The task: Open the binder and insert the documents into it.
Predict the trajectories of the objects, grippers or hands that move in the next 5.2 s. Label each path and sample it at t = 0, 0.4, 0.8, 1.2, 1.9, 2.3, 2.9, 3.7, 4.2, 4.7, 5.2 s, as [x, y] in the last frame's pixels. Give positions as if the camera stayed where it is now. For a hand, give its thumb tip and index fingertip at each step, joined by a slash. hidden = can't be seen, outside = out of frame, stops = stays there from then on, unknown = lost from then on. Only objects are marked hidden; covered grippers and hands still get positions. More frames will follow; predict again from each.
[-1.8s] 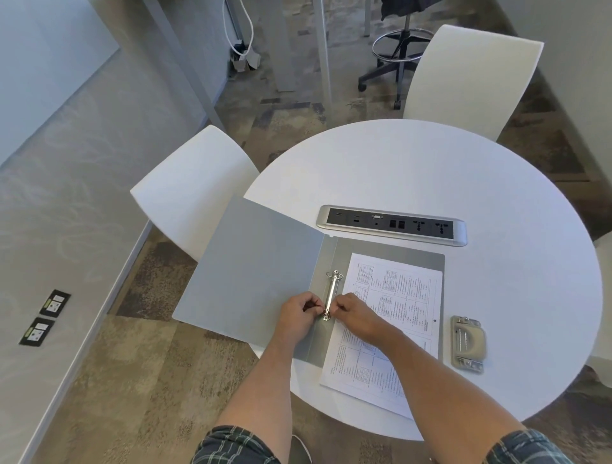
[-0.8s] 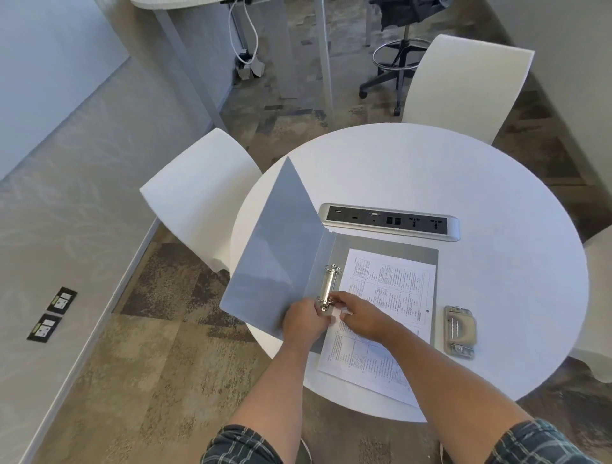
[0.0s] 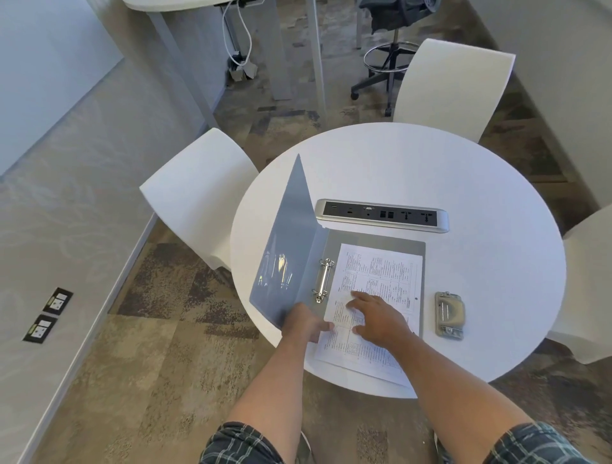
grey ring binder: [323, 279] [324, 281] [331, 277] [334, 271] [345, 272] [347, 267] [325, 262] [320, 297] [322, 296] [314, 296] [326, 290]
stack of printed sheets: [373, 308] [373, 308] [374, 309] [370, 307] [371, 299] [377, 304] [371, 293] [380, 297] [380, 257] [366, 241] [328, 286]
left hand: [338, 330]/[318, 327] [333, 339]/[318, 339] [335, 331]/[330, 330] [325, 321]/[318, 318] [318, 319]/[307, 323] [349, 303]/[353, 302] [281, 228]/[295, 213] [217, 300]/[224, 299] [272, 293]/[280, 283] [302, 268]/[294, 275] [296, 270]/[297, 280]
right hand: [355, 328]/[348, 302] [353, 340]/[349, 301] [352, 339]/[348, 302] [362, 313]/[371, 286] [403, 294]/[398, 282] [406, 303]/[402, 302] [407, 288]/[406, 290] [413, 284]/[416, 280] [418, 247]/[419, 253] [397, 240]/[394, 235] [357, 267]/[355, 272]

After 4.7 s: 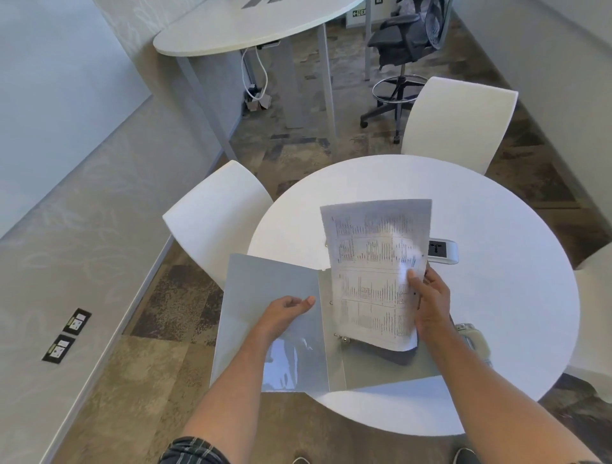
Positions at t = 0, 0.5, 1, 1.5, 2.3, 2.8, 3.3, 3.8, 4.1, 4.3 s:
grey ring binder: [327, 327] [338, 322] [344, 320] [357, 315] [342, 319] [342, 319] [335, 325] [339, 321] stops
stack of printed sheets: [377, 273] [340, 316] [307, 318] [323, 305] [360, 322] [389, 322] [395, 314] [398, 314] [392, 300] [392, 302]
left hand: [315, 300]/[307, 306] [310, 301]/[311, 310] [282, 303]/[288, 301] [304, 290]/[307, 294] [365, 282]/[360, 296] [355, 311]/[355, 317] [335, 326]/[330, 331] [351, 333]/[350, 329] [354, 327]/[349, 314] [350, 324]/[342, 309]
right hand: [407, 274]/[404, 269] [369, 299]/[367, 304] [351, 342]/[353, 319] [349, 342]/[349, 318] [357, 292]/[348, 304] [403, 311]/[399, 306] [414, 294]/[416, 293] [412, 298]/[412, 294] [406, 293]/[407, 287] [403, 293]/[405, 287]

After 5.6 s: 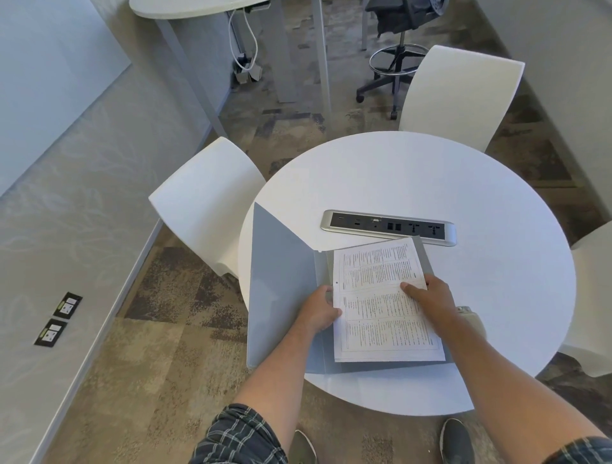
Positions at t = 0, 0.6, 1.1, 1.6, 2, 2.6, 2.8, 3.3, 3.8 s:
grey ring binder: [325, 301] [330, 300] [332, 300] [336, 302] [336, 302] [334, 295] [334, 296] [344, 297] [341, 303]
left hand: [339, 313]/[335, 293] [343, 309]/[345, 291] [345, 310]/[340, 286] [348, 309]/[342, 291] [344, 298]/[341, 289] [340, 288]/[336, 289] [340, 288]/[338, 286] [341, 289]/[341, 283] [342, 304]/[330, 283]
right hand: [404, 283]/[406, 281] [408, 282]/[411, 280] [407, 284]/[413, 280] [413, 286]/[421, 279] [408, 283]/[414, 279] [409, 287]/[415, 282] [410, 289]/[414, 284] [414, 293]/[418, 289] [412, 294]/[418, 287]

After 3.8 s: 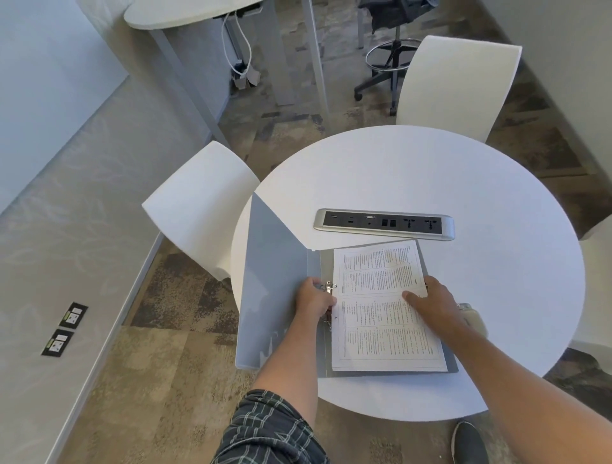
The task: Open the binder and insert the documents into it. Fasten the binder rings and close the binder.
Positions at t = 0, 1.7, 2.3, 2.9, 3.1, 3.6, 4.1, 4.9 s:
grey ring binder: [325, 304] [328, 319] [326, 319] [320, 316] stops
stack of printed sheets: [384, 306] [377, 318] [380, 319] [374, 315] [374, 315] [377, 319] stops
left hand: [335, 305]/[323, 284] [337, 336]/[348, 324] [325, 327]/[329, 326] [316, 328]/[321, 326] [317, 331]/[319, 330] [317, 351]/[326, 333] [315, 352]/[323, 334] [320, 340]/[324, 339]
right hand: [407, 292]/[414, 285] [416, 345]/[417, 301] [340, 329]/[353, 328] [334, 335]/[332, 332] [326, 343]/[331, 332] [327, 354]/[333, 335] [326, 354]/[333, 334] [328, 362]/[334, 330]

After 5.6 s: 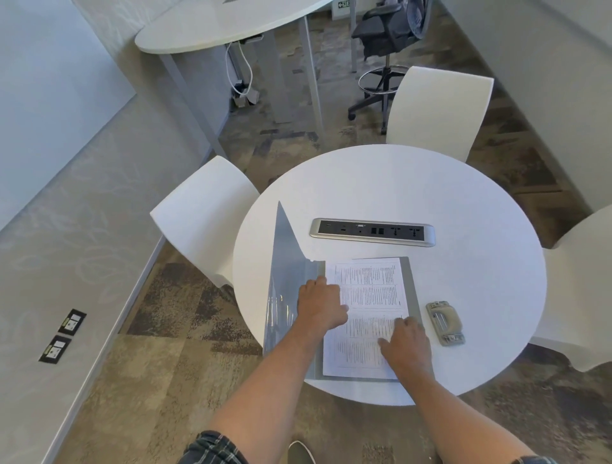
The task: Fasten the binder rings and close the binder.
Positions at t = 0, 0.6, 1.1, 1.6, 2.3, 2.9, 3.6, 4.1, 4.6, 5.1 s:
stack of printed sheets: [366, 316] [368, 315] [366, 315] [353, 315] [344, 313] [343, 313] [330, 314] [321, 313] [326, 312] [326, 313]
left hand: [346, 305]/[333, 294] [356, 355]/[352, 318] [339, 354]/[330, 320] [328, 314]/[329, 314] [351, 304]/[357, 309] [332, 294]/[334, 303] [252, 286]/[252, 284] [248, 310]/[247, 304] [342, 292]/[343, 305] [335, 297]/[338, 298]
right hand: [381, 337]/[395, 328] [394, 345]/[411, 332] [395, 342]/[406, 332] [373, 305]/[377, 304] [350, 309]/[349, 297] [368, 300]/[379, 299] [402, 315]/[405, 327] [396, 314]/[398, 329] [351, 301]/[349, 305] [337, 307]/[335, 297]

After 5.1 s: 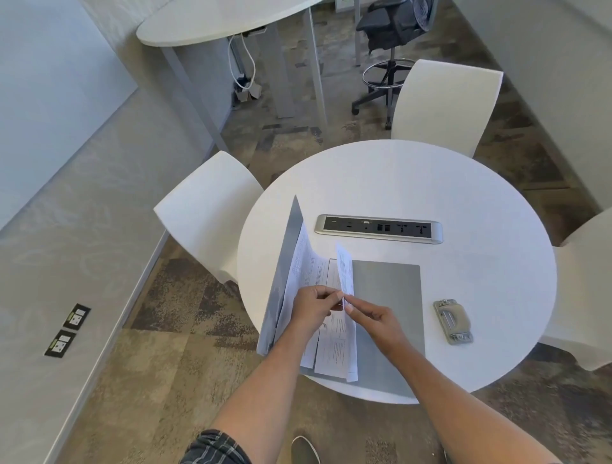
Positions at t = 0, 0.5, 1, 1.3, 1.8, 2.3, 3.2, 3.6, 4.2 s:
stack of printed sheets: [333, 311] [334, 313] [331, 312] [332, 313] [340, 314] [325, 309] [304, 296] [297, 300] [290, 299]
left hand: [341, 294]/[344, 295] [336, 294]/[339, 296] [342, 288]/[345, 295] [339, 290]/[344, 295] [308, 278]/[310, 281] [249, 283]/[254, 284] [329, 288]/[319, 289] [273, 293]/[270, 256] [290, 309]/[297, 283]
right hand: [344, 305]/[342, 294] [337, 312]/[361, 285] [333, 313]/[341, 290] [334, 314]/[342, 291] [378, 313]/[378, 314] [397, 314]/[396, 320] [320, 303]/[312, 291] [334, 336]/[330, 310] [327, 357]/[324, 324]

